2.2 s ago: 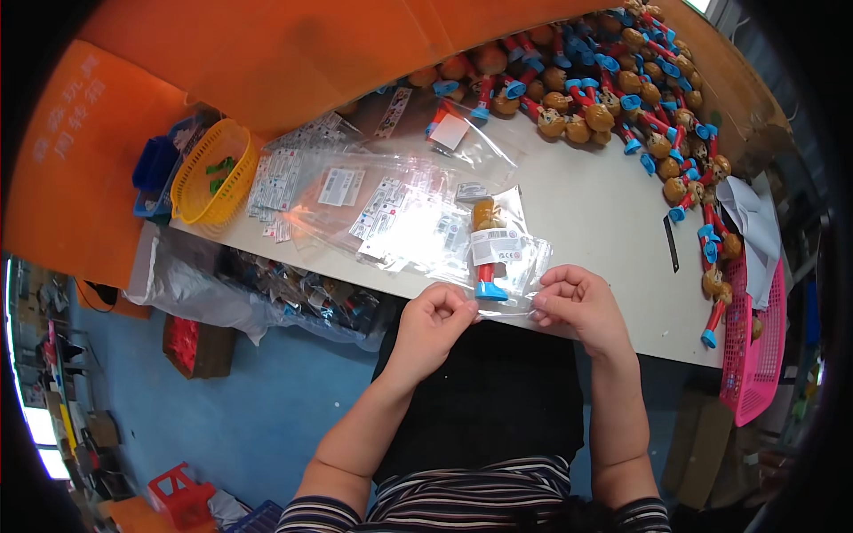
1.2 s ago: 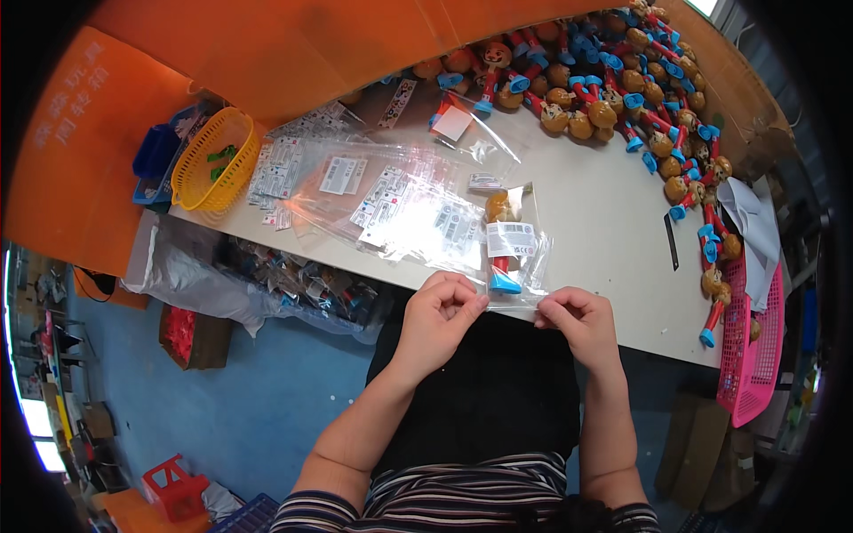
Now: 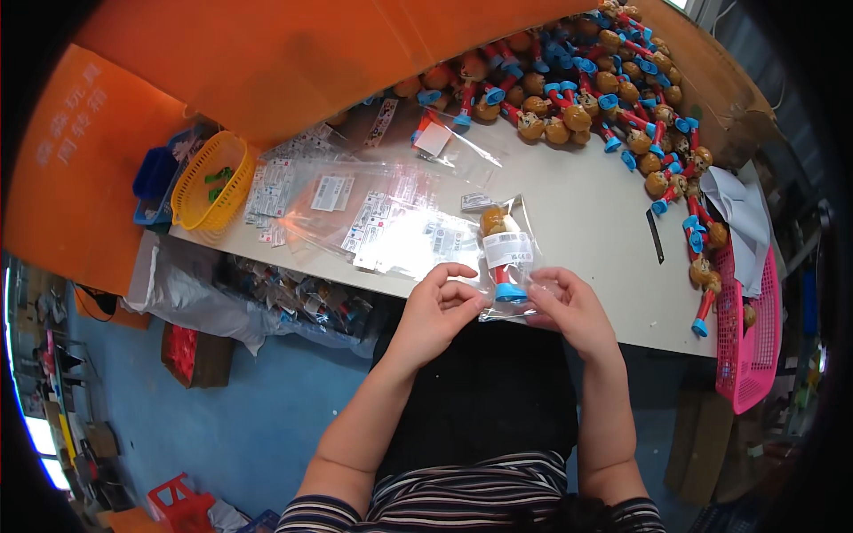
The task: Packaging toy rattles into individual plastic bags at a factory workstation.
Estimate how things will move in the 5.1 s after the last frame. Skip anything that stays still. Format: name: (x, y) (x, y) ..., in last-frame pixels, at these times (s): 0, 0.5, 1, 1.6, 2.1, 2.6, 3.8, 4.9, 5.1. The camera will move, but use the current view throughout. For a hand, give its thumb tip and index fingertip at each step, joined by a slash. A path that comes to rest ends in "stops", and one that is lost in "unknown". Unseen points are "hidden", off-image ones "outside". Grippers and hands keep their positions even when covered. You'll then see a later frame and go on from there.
toy rattle in a clear plastic bag: (504, 253) (452, 287) (438, 294) (431, 299) (429, 300) (440, 293) (418, 289) hidden hidden
left hand: (485, 300)/(476, 275) (442, 254)/(431, 236) (425, 260)/(414, 247) (340, 283)/(413, 245) (353, 279)/(389, 251) (364, 265)/(410, 241) (333, 269)/(391, 243) (232, 264)/(229, 269) (413, 259)/(403, 237)
right hand: (530, 288)/(526, 291) (487, 333)/(504, 290) (470, 350)/(480, 320) (471, 345)/(470, 316) (474, 341)/(476, 319) (482, 338)/(481, 315) (467, 317)/(477, 274) (463, 374)/(459, 363) (505, 327)/(501, 319)

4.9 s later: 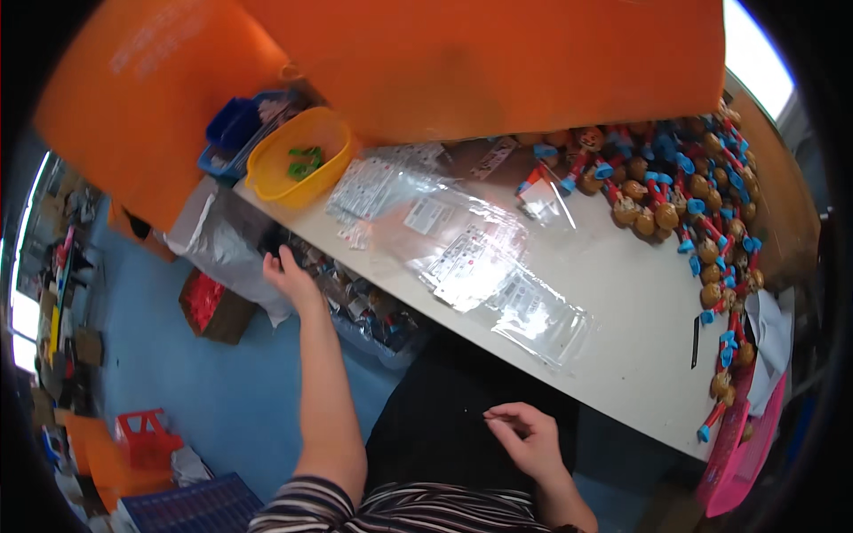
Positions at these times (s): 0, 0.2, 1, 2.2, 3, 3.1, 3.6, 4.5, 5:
toy rattle with brown head, red handle and blue base: (662, 205) (662, 205) (662, 205) (659, 202) (660, 305) (662, 308) (589, 369) (598, 355) (580, 356)
clear plastic bag with barcode label: (529, 309) (529, 309) (517, 299) (519, 287) (519, 294) (520, 294) (523, 287) (513, 277) (525, 274)
left hand: (291, 246)/(283, 248) (492, 310)/(489, 286) (551, 346)/(546, 326) (528, 344)/(534, 328) (537, 347)/(545, 343) (542, 345)/(549, 340) (553, 338)/(556, 330) (544, 336)/(544, 324) (542, 323)/(545, 316)
right hand: (496, 423)/(495, 411) (551, 392)/(549, 384) (564, 321)/(553, 331) (655, 202)/(671, 194) (654, 329)/(670, 325) (655, 337)/(666, 332) (605, 391)/(595, 389) (615, 380)/(601, 377) (601, 378)/(587, 377)

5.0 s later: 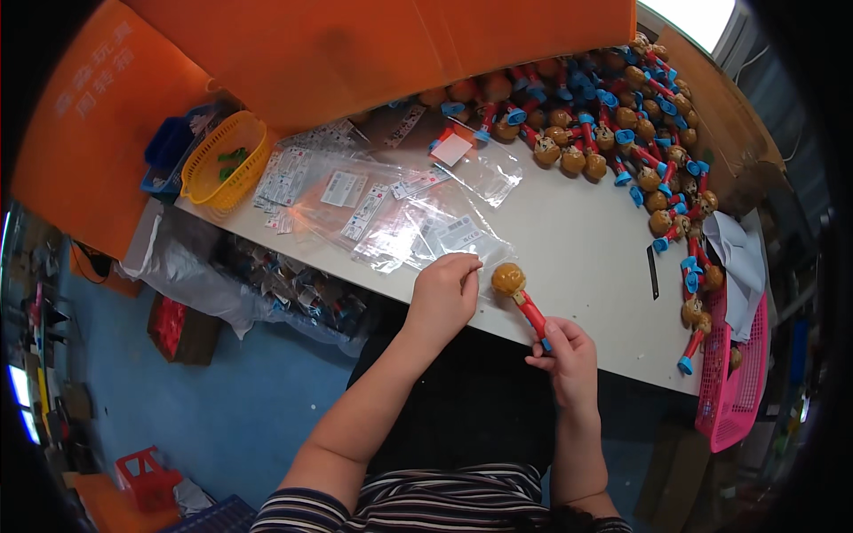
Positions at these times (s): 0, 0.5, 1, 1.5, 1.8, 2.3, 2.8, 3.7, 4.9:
toy rattle with brown head, red handle and blue base: (521, 300) (512, 297) (511, 304) (512, 309) (491, 298) (480, 276) (456, 276) (455, 259) (462, 256)
clear plastic bag with barcode label: (453, 231) (455, 238) (454, 237) (451, 254) (465, 250) (467, 262) (452, 267) (456, 256) (472, 255)
left hand: (476, 274)/(478, 267) (477, 282)/(478, 276) (481, 281)/(484, 273) (506, 307)/(515, 298) (499, 315)/(504, 306) (508, 330)/(512, 323) (489, 337)/(495, 326) (505, 300)/(498, 268) (497, 343)/(495, 330)
right hand: (551, 321)/(537, 323) (544, 318)/(529, 319) (530, 332)/(531, 322) (531, 324)/(524, 315) (519, 330)/(518, 311) (509, 334)/(531, 306) (493, 325)/(512, 287) (497, 305)/(508, 282) (509, 319)/(513, 298)

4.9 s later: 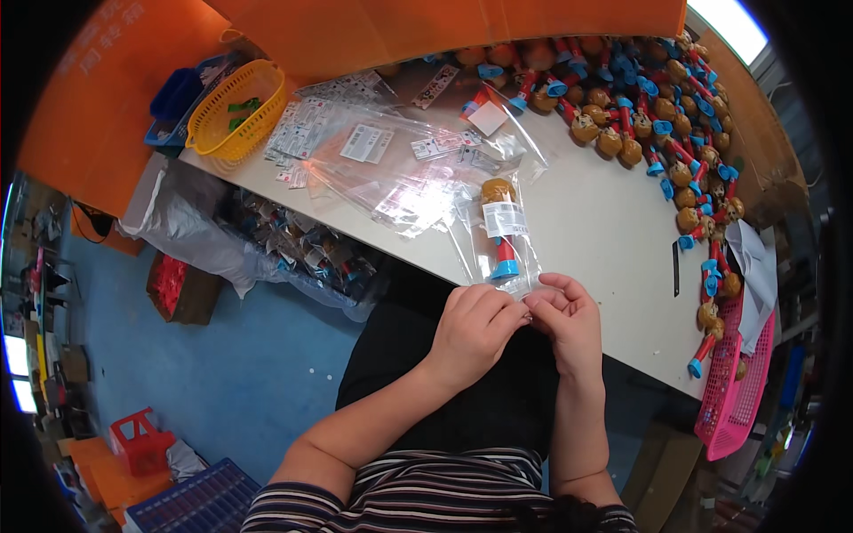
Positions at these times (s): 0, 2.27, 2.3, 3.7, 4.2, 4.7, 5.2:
toy rattle with brown head, red handle and blue base: (503, 227) (506, 237) (507, 238) (523, 237) stops
clear plastic bag with barcode label: (503, 227) (501, 234) (502, 235) (519, 233) stops
left hand: (522, 323)/(522, 310) (478, 327)/(500, 297) (478, 329)/(501, 301) (507, 323)/(493, 300) (468, 319)/(464, 286) (535, 191)/(476, 133) (511, 198)/(471, 170)
right hand: (535, 299)/(540, 277) (542, 314)/(546, 301) (544, 316)/(549, 303) (489, 224)/(483, 178) (529, 228)/(535, 186) (512, 328)/(517, 324) (540, 304)/(554, 289)

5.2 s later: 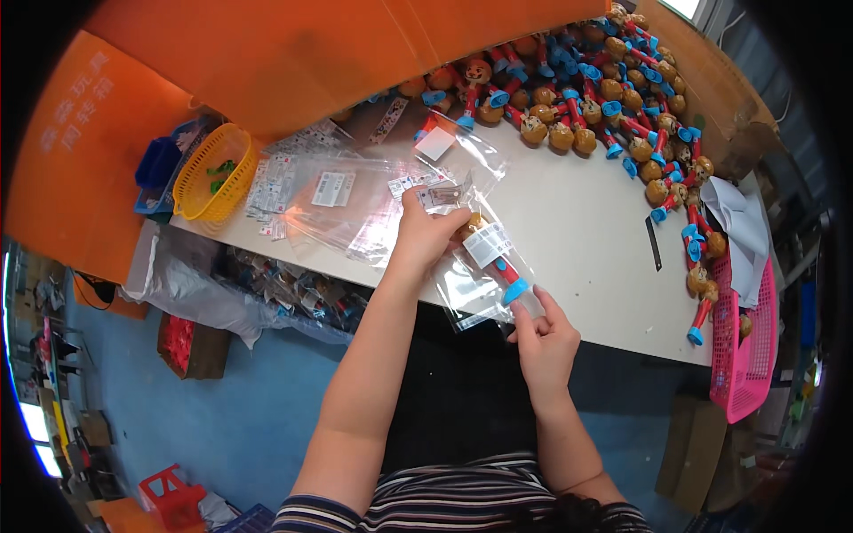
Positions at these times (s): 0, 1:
left hand: (471, 214)/(432, 194) (467, 298)/(447, 255)
right hand: (517, 307)/(530, 291) (502, 315)/(520, 293)

